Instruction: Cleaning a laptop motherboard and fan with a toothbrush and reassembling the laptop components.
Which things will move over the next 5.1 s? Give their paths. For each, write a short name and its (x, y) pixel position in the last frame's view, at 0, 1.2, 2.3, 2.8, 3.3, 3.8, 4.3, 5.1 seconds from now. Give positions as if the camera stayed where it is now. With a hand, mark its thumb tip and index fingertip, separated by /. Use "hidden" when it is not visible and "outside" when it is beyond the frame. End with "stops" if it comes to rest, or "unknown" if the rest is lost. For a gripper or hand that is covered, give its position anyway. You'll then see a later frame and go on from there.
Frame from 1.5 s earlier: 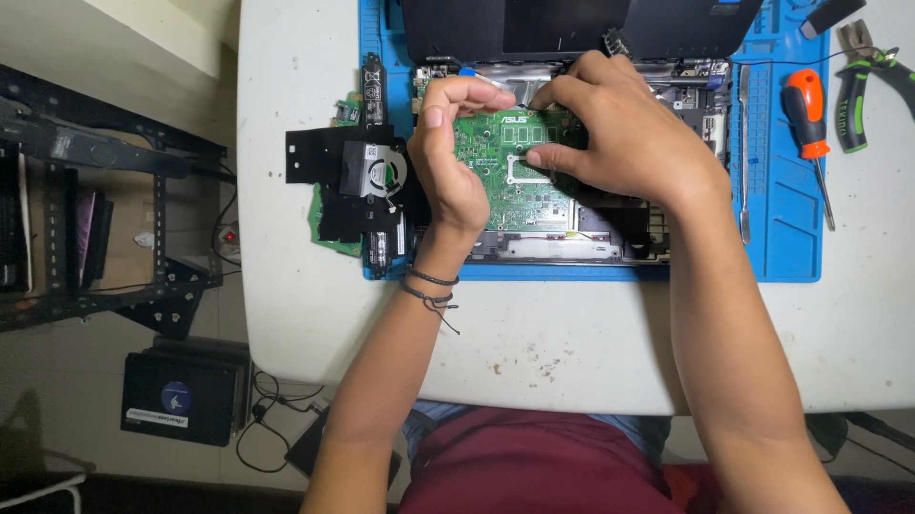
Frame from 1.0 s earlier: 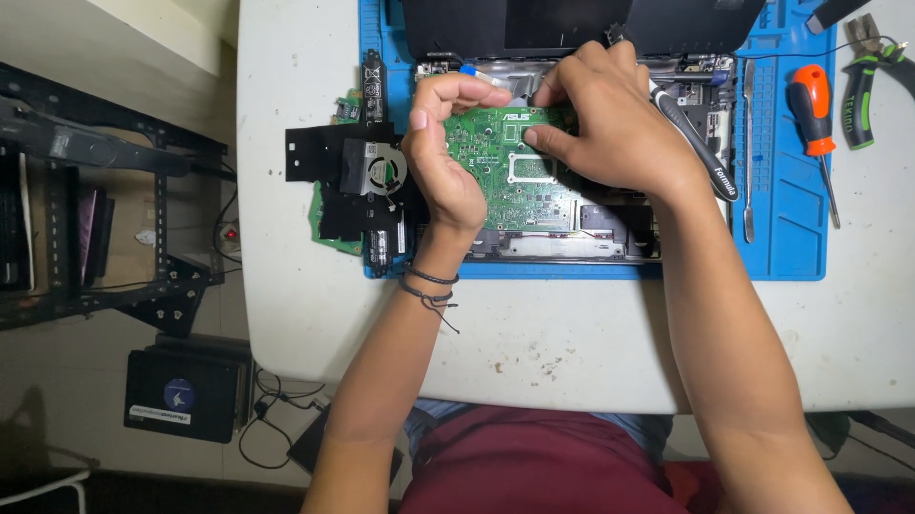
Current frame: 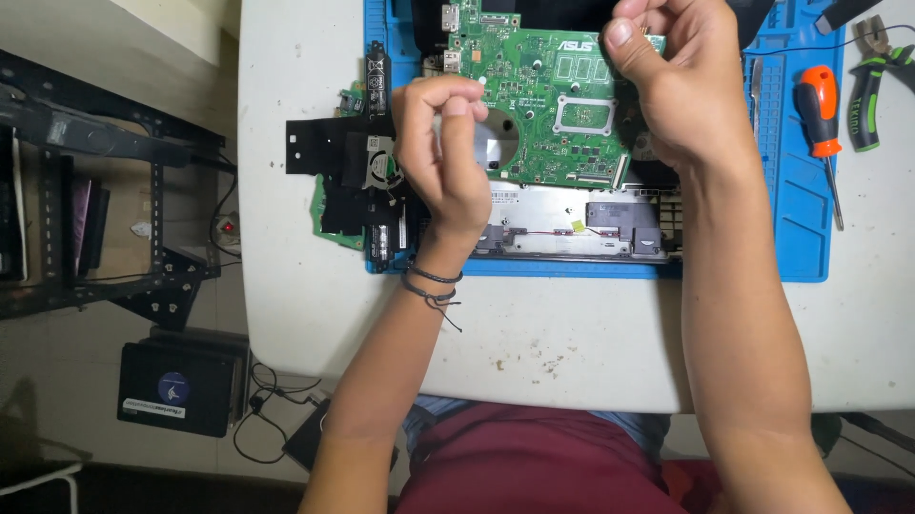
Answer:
green ASUS motherboard: (559, 97) (484, 144) (506, 118) stops
left hand: (453, 107)/(479, 96) (584, 264)/(609, 197) (391, 117)/(479, 91) (397, 93)/(504, 57) (376, 94)/(486, 47) (409, 89)/(499, 53) (426, 80)/(504, 53) (424, 78)/(511, 55)
right hand: (611, 22)/(619, 22) (493, 141)/(478, 146) (489, 193)/(474, 185) (491, 212)/(477, 219) (490, 208)/(457, 219) (489, 216)/(491, 216) (465, 210)/(473, 210) (472, 213)/(465, 219)

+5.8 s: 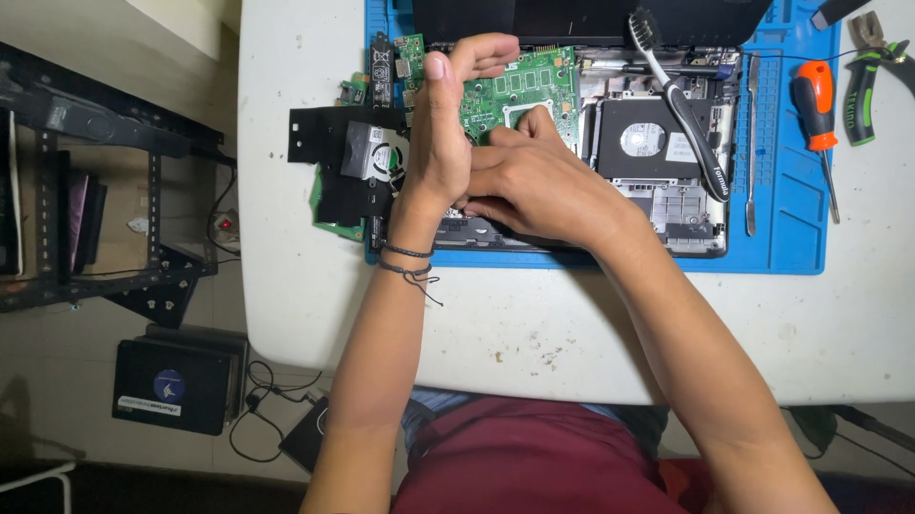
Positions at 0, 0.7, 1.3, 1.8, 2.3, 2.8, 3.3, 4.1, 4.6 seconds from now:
green ASUS motherboard: (505, 109) (504, 109) (502, 110) (501, 111) (502, 107) (502, 106) (503, 110) (506, 113) (509, 129)
left hand: (431, 65)/(515, 47) (433, 63)/(514, 49) (423, 61)/(513, 48) (414, 58)/(509, 47) (456, 73)/(525, 52) (464, 82)/(518, 47) (475, 88)/(525, 53) (476, 93)/(530, 53) (469, 96)/(533, 60)
right hand: (457, 204)/(475, 206) (460, 198)/(479, 210) (466, 197)/(458, 213) (470, 192)/(467, 206) (482, 193)/(474, 202) (470, 199)/(477, 197) (553, 106)/(562, 82) (568, 98)/(579, 73) (580, 106)/(583, 79)

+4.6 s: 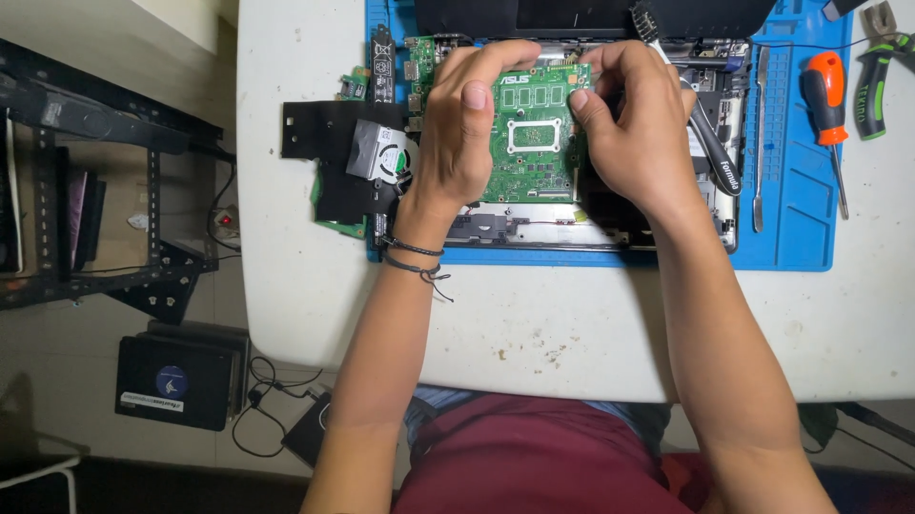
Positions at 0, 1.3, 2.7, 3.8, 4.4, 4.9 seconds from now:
green ASUS motherboard: (510, 124) (514, 139) stops
left hand: (470, 91)/(536, 53) (503, 98)/(545, 73) (532, 106)/(563, 84) (501, 88)/(551, 76) (513, 96)/(555, 86) (512, 92)/(554, 88)
right hand: (583, 101)/(586, 73) (553, 119)/(558, 85) (578, 157)/(573, 94) (577, 156)/(576, 96) (573, 189)/(571, 106) (562, 237)/(552, 103)

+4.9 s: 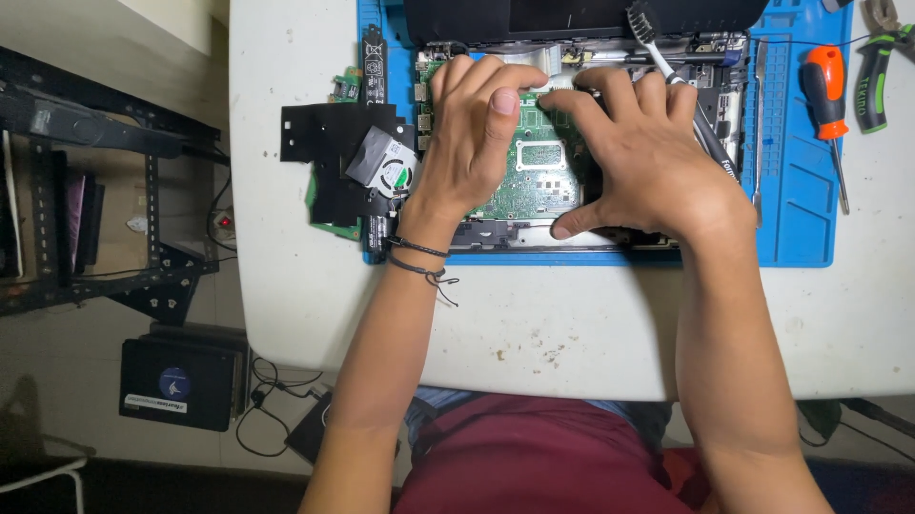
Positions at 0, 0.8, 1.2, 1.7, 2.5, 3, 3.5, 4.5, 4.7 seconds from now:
black and white toothbrush: (686, 97) (686, 97) (686, 97) (680, 88) (661, 97) (643, 105) (639, 118) (598, 149) (591, 155)
left hand: (505, 94)/(549, 87) (505, 87)/(549, 85) (503, 96)/(547, 86) (504, 100)/(547, 88) (449, 99)/(519, 58) (484, 104)/(535, 80) (541, 116)/(553, 92) (544, 136)/(556, 74) (569, 139)/(578, 68)
right hand: (559, 237)/(547, 102) (555, 237)/(551, 97) (608, 90)/(646, 59) (643, 80)/(668, 52) (652, 75)/(643, 59) (621, 89)/(622, 78) (609, 91)/(626, 71) (505, 92)/(496, 81) (423, 153)/(430, 139)

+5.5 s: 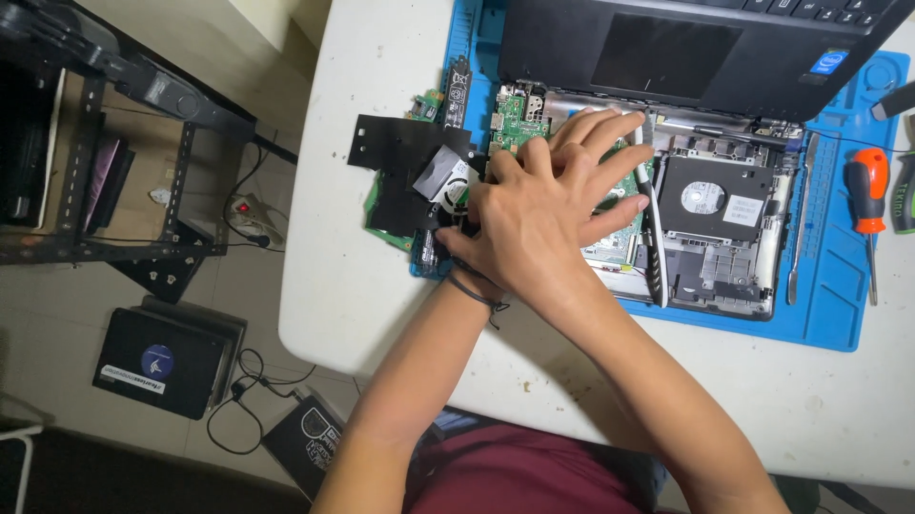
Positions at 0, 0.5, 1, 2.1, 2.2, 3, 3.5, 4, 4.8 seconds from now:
black and white toothbrush: (650, 211) (650, 211) (650, 211) (721, 182) (737, 169) (729, 146) (709, 145) (708, 129) (725, 124)
small laptop cooling fan: (449, 180) (473, 167) (639, 156) (611, 115) (613, 112) (613, 112) (619, 112) (612, 88) (605, 82)
left hand: (582, 195)/(611, 118) (632, 214)/(659, 136) (655, 217)/(647, 170) (608, 132)/(617, 106) (611, 131)/(611, 121) (610, 139)/(613, 125) (605, 137)/(629, 107) (606, 125)/(620, 107) (600, 118)/(611, 68)
right hand: (438, 232)/(486, 222) (492, 187)/(504, 192) (688, 166)/(683, 185) (743, 194)/(725, 180) (741, 170)/(718, 150) (744, 146)/(723, 142) (724, 146)/(708, 143) (728, 133)/(708, 125) (741, 124)/(719, 124)

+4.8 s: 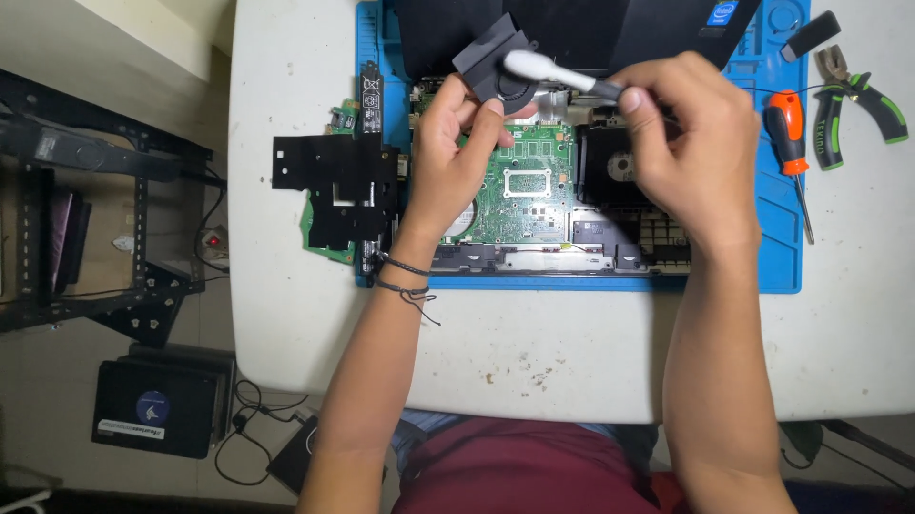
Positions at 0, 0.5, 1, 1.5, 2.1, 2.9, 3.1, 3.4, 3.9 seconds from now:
black and white toothbrush: (618, 93) (620, 91) (632, 99) (671, 72) (622, 86) (653, 46) (590, 66) (589, 64) (605, 59)
small laptop cooling fan: (499, 67) (510, 81) (510, 87) (510, 83) (517, 85) (519, 83) (536, 103) (543, 101) (543, 97)
left hand: (499, 104)/(502, 53) (493, 104)/(504, 84) (492, 104)/(505, 85) (492, 102)/(502, 91) (499, 107)/(504, 62) (502, 102)/(507, 80) (519, 118)/(531, 96) (523, 130)/(542, 101) (541, 140)/(510, 49)
right hand: (633, 90)/(615, 93) (642, 85)/(623, 95) (658, 94)/(648, 107) (701, 65)/(685, 85) (646, 75)/(630, 94) (670, 53)/(658, 74) (556, 109)/(589, 74) (561, 104)/(593, 73) (557, 103)/(559, 95)

